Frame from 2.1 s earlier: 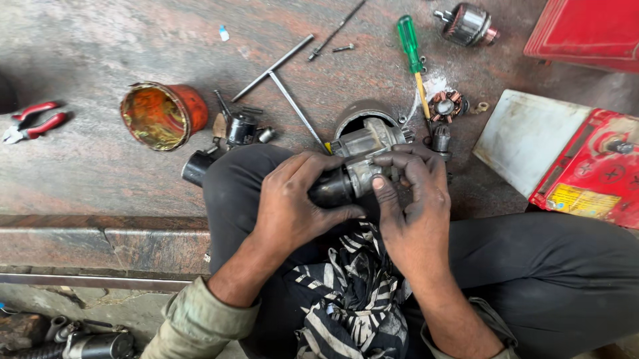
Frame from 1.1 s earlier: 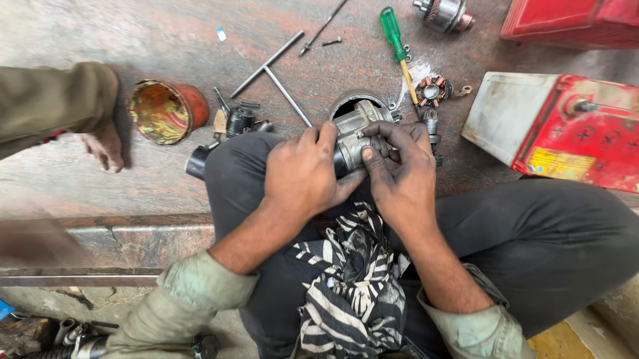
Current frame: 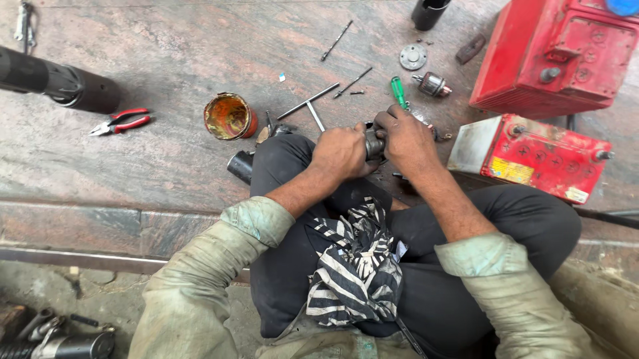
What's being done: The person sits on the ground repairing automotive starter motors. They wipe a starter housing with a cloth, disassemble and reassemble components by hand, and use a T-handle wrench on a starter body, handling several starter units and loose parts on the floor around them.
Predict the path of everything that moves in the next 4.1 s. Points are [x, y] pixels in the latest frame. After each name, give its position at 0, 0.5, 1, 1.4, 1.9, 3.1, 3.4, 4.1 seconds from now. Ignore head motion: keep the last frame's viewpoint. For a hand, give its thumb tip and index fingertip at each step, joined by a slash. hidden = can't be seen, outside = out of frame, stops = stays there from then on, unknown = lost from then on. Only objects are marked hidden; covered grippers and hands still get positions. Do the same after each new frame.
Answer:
left hand: [374, 164]/[354, 137] [373, 166]/[355, 138] [373, 167]/[355, 138] [374, 167]/[355, 139] [374, 165]/[355, 137] [384, 162]/[372, 113] [386, 159]/[378, 121] [382, 164]/[389, 125]
right hand: [380, 133]/[381, 127] [384, 135]/[381, 126] [385, 131]/[382, 126] [383, 133]/[383, 124] [381, 130]/[383, 124] [386, 141]/[385, 133] [391, 146]/[389, 136] [395, 137]/[391, 125]

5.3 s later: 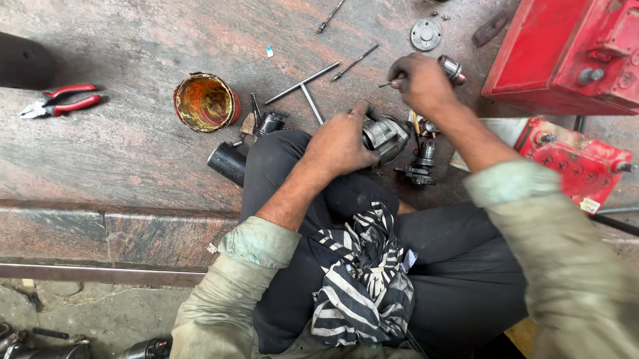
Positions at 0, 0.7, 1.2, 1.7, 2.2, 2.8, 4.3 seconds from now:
short steel bolt: [386, 84] [393, 105] [399, 124] [391, 130] [388, 131] [387, 130] hidden
left hand: [372, 156]/[367, 112] [363, 168]/[367, 117] [360, 170]/[366, 119] [361, 171]/[365, 118] [361, 164]/[363, 115] [359, 162]/[362, 112] [355, 160]/[359, 114]
right hand: [394, 84]/[390, 77] [409, 137]/[400, 126] [405, 142]/[396, 125] [392, 147]/[390, 133] [387, 143]/[390, 133] [388, 141]/[387, 129] [383, 134]/[384, 118]

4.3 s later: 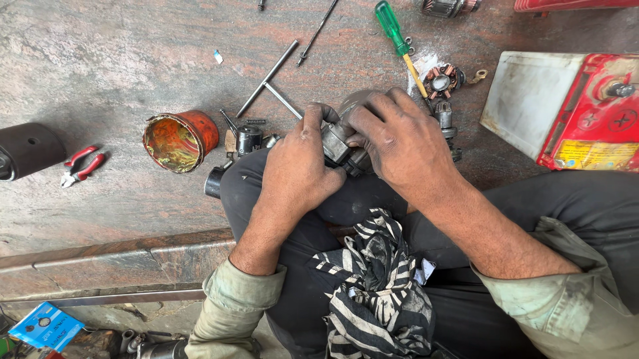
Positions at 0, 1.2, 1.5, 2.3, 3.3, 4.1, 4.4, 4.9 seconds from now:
grey starter housing with black solenoid: [337, 146] [338, 144] [338, 144] [338, 145] [350, 131] [373, 124] [369, 115] [360, 116]
steel T-handle wrench: [284, 101] [284, 101] [284, 101] [284, 101] [284, 101] [291, 100] [294, 73] outside
left hand: [335, 171]/[324, 115] [333, 172]/[323, 115] [333, 168]/[321, 112] [333, 171]/[323, 116] [360, 144]/[327, 111] [379, 121]/[368, 106] [383, 123]/[345, 95] [372, 122]/[342, 75]
right hand: [355, 138]/[350, 119] [364, 140]/[347, 124] [351, 139]/[345, 122] [367, 137]/[358, 126] [345, 71]/[356, 68] [283, 81]/[289, 80] [258, 15]/outside outside

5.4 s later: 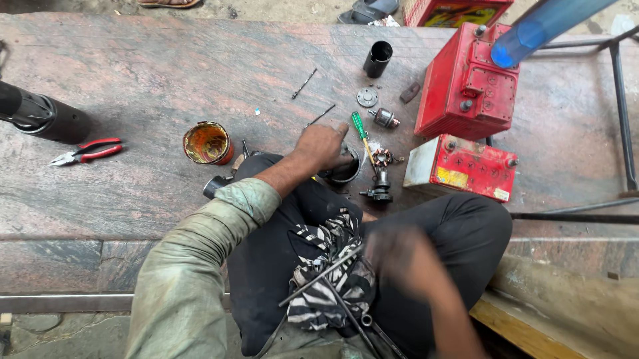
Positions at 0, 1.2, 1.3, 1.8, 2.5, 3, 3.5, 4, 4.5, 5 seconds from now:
grey starter housing with black solenoid: [341, 156] [319, 148] stops
left hand: [351, 159]/[340, 127] [322, 157]/[313, 130] [322, 156]/[312, 129] [292, 164]/[313, 131] [298, 163]/[313, 135] [309, 161]/[314, 139] [314, 158]/[314, 136] stops
right hand: [373, 254]/[369, 250] [332, 153]/[331, 146] [327, 157]/[328, 148] [324, 153]/[323, 146] [323, 150]/[326, 143] [330, 152]/[327, 141] [330, 150]/[327, 144] [332, 143]/[327, 139] stops

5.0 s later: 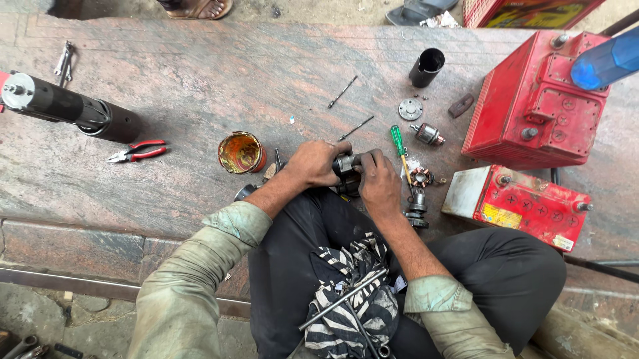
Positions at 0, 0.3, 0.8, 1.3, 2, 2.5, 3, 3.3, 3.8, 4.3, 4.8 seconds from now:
steel T-handle wrench: [359, 324] [359, 324] hidden hidden hidden [363, 269] [400, 158] [407, 150] [429, 143] [421, 145] [419, 143]
left hand: [343, 174]/[346, 152] [335, 173]/[346, 149] [339, 170]/[347, 148] [355, 168]/[346, 146] [358, 168]/[350, 142] [359, 167]/[350, 140] [359, 169]/[349, 142] [353, 173]/[347, 149] [358, 183]/[348, 156] [363, 183]/[350, 154] [357, 186]/[350, 155]
right hand: [365, 166]/[361, 160] [361, 166]/[363, 160] [359, 165]/[363, 158] [363, 164]/[363, 154] [352, 272]/[353, 259] [359, 261]/[360, 250] [426, 125]/[415, 118] [444, 123]/[453, 110] [465, 120]/[455, 113] [444, 124]/[447, 112] [452, 114]/[448, 118]

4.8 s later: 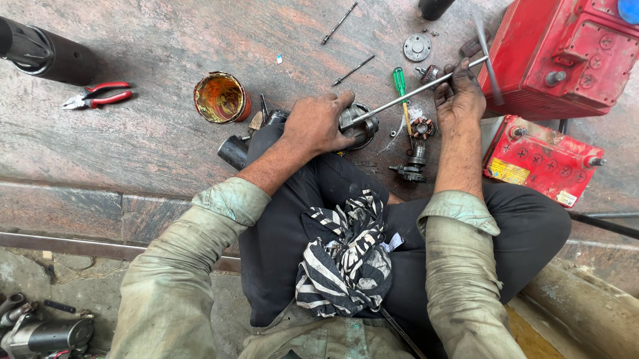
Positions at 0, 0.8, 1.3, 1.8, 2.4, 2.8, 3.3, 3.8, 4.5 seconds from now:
steel T-handle wrench: [424, 88] [418, 91] [422, 84] [435, 82] [376, 159] [353, 318] stops
short steel bolt: hidden hidden hidden hidden hidden hidden [360, 138] [361, 138] [383, 131]
left hand: [354, 138]/[347, 101] [357, 134]/[346, 103] [358, 133]/[346, 102] [357, 124]/[344, 102] [357, 128]/[348, 102] [357, 141]/[357, 107] [356, 148]/[354, 114] [354, 148]/[349, 108] [349, 152]/[338, 111]
right hand: [467, 52]/[460, 58] [455, 58]/[448, 66] [445, 67]/[445, 60] [476, 55]/[465, 48] [392, 226]/[383, 223] [386, 307]/[381, 299] [362, 143]/[367, 132] [372, 142]/[371, 132] [385, 127]/[389, 121]

